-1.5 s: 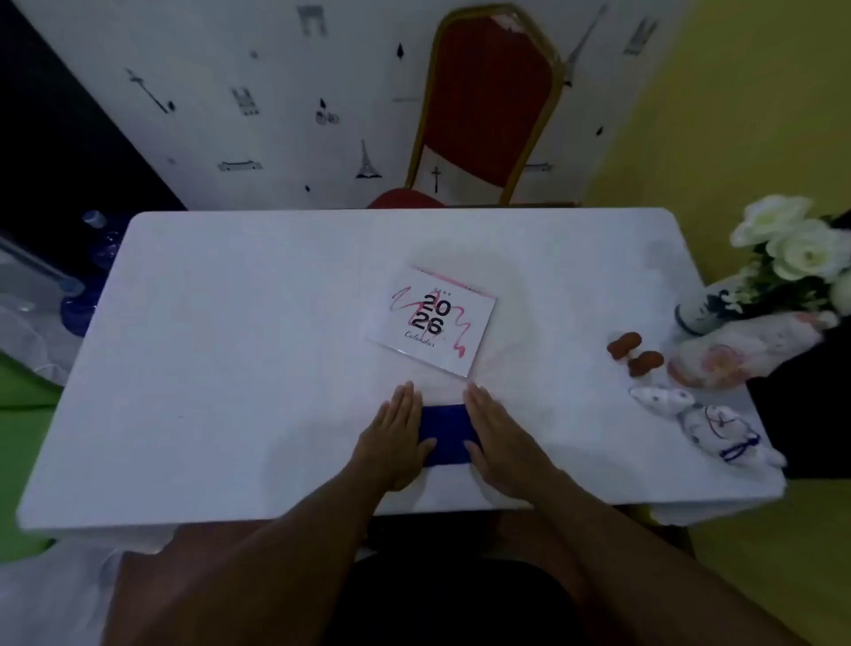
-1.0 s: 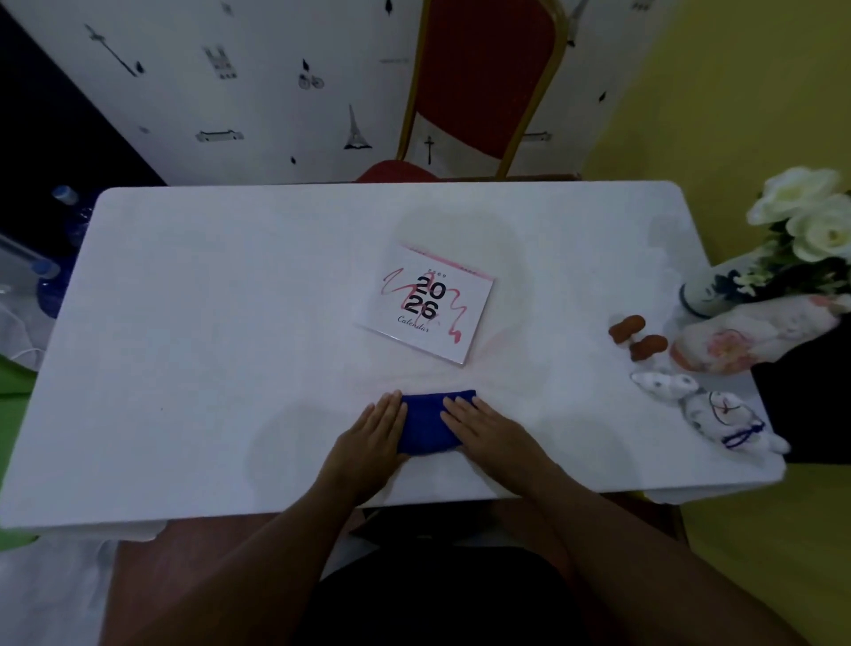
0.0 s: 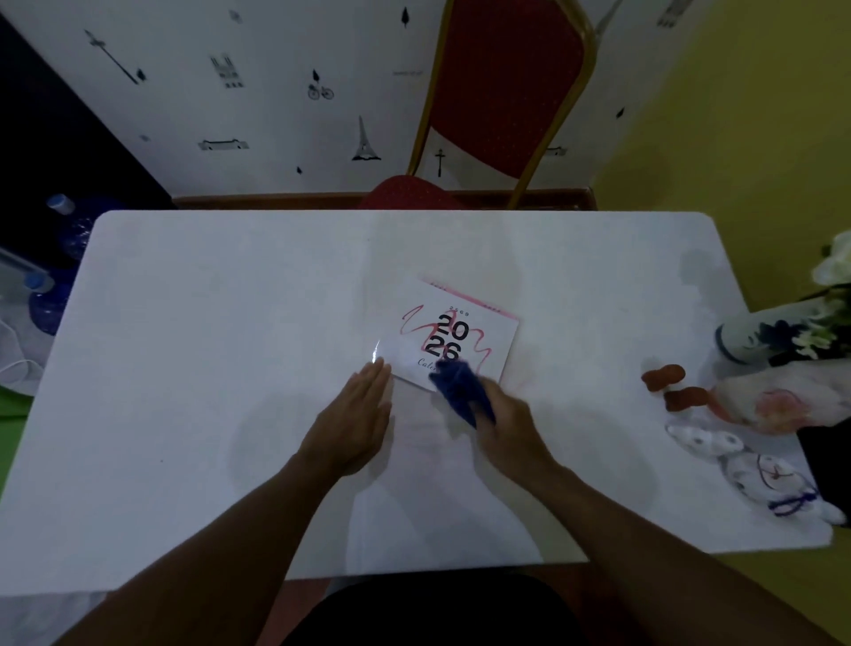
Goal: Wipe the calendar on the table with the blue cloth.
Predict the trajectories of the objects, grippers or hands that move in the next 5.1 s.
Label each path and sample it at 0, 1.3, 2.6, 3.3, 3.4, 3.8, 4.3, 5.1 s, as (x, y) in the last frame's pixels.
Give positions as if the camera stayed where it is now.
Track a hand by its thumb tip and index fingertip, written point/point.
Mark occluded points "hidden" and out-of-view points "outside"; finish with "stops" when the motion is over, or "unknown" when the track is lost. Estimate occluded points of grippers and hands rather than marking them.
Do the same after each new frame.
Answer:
folded blue cloth: (461, 390) (447, 357) (455, 330) (446, 350) (452, 367) (440, 340) (461, 330) (469, 394)
right hand: (477, 395)/(467, 375) (436, 376)/(411, 343) (431, 346)/(432, 307) (424, 370)/(409, 336) (434, 388)/(413, 356) (424, 367)/(406, 335) (440, 351)/(427, 315) (453, 408)/(431, 381)

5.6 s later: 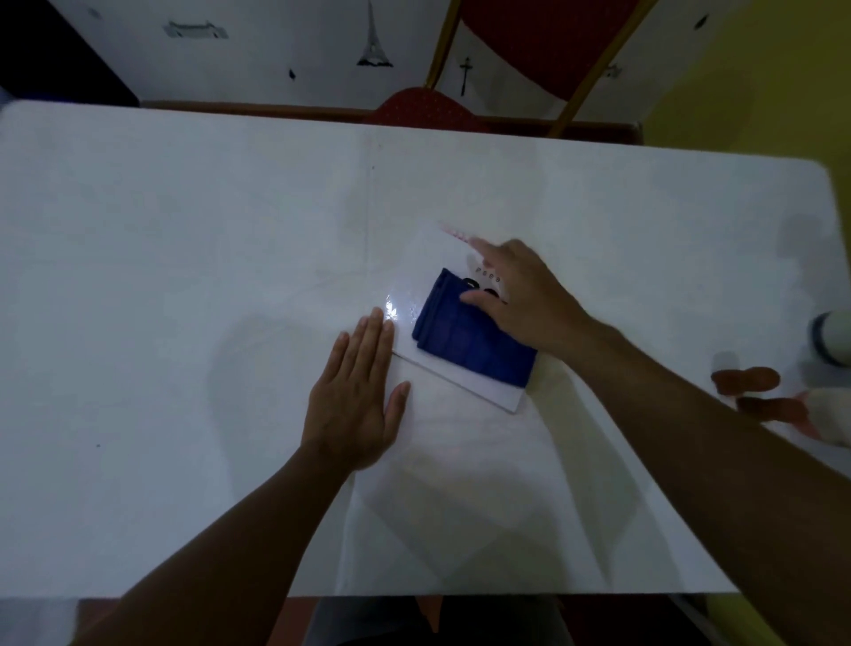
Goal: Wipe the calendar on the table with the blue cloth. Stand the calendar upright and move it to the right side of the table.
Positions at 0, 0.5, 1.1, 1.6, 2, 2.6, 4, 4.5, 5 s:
folded blue cloth: (475, 329) (462, 287) (468, 303) (495, 293) (479, 366) (494, 389) (476, 494) stops
left hand: (401, 379)/(381, 324) (403, 379)/(381, 324) (402, 379)/(382, 324) (402, 379)/(382, 323) (402, 379)/(382, 324) (464, 378)/(469, 331) (437, 422)/(439, 374) (428, 317)/(400, 266) (425, 314)/(402, 260)
right hand: (467, 293)/(467, 257) (437, 306)/(418, 269) (441, 325)/(424, 286) (473, 312)/(451, 275) (463, 393)/(429, 356) (500, 380)/(499, 361) (528, 435)/(518, 410) (539, 364)/(547, 374) (545, 362)/(545, 340)

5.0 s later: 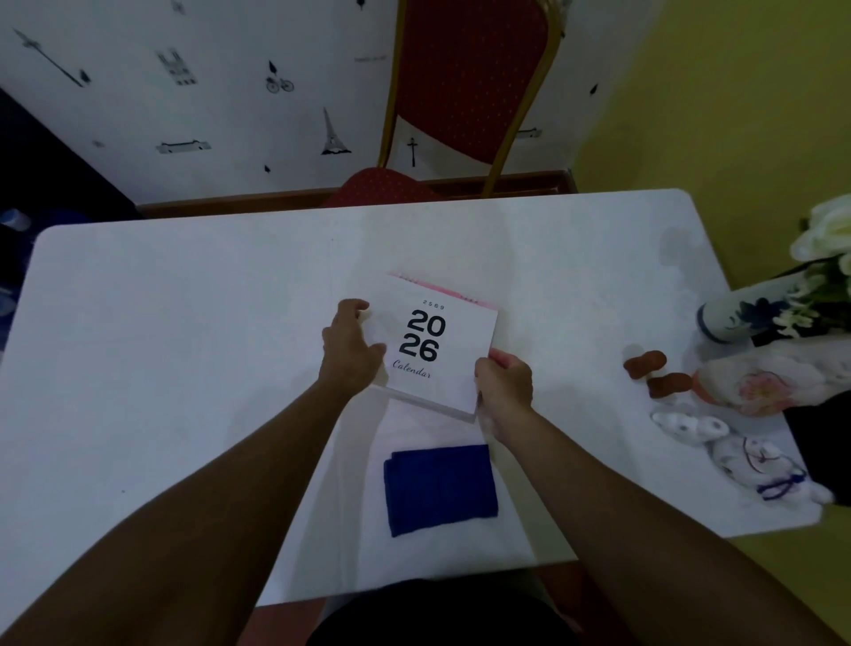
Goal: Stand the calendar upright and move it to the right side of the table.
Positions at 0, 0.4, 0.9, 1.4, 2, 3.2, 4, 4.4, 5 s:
white 2026 desk calendar: (429, 341) (435, 310) (438, 339) (436, 344) (436, 344) (436, 344) (450, 335) (535, 295) (652, 286)
left hand: (382, 347)/(359, 307) (385, 318)/(367, 298) (385, 350)/(376, 319) (354, 385)/(375, 346) (352, 398)/(366, 352) (341, 401)/(331, 349) (400, 370)/(402, 298) (487, 317)/(498, 244) (593, 287)/(617, 236)
right hand: (481, 371)/(481, 354) (483, 343)/(508, 321) (486, 376)/(501, 334) (505, 387)/(486, 351) (509, 369)/(495, 351) (516, 392)/(516, 350) (508, 363)/(512, 314) (588, 338)/(592, 290) (689, 345)/(715, 298)

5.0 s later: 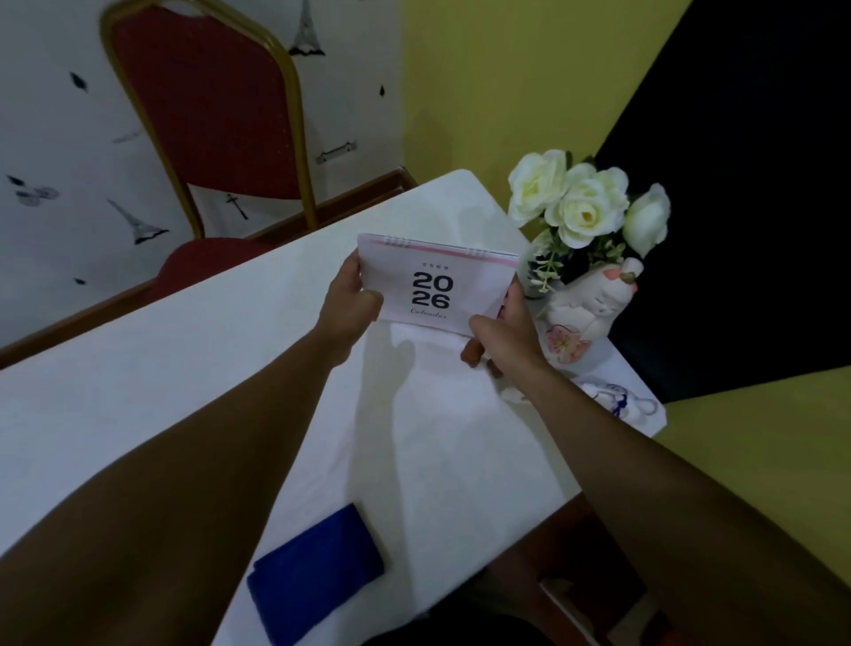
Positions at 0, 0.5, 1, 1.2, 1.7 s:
white 2026 desk calendar: (433, 286) (438, 288) (452, 285) (456, 284) (459, 284)
left hand: (379, 309)/(383, 251) (380, 305)/(369, 260) (393, 297)/(389, 250) (398, 295)/(393, 249) (406, 294)/(397, 246)
right hand: (482, 329)/(492, 275) (492, 346)/(482, 303) (491, 341)/(505, 300) (495, 340)/(510, 302) (495, 345)/(517, 306)

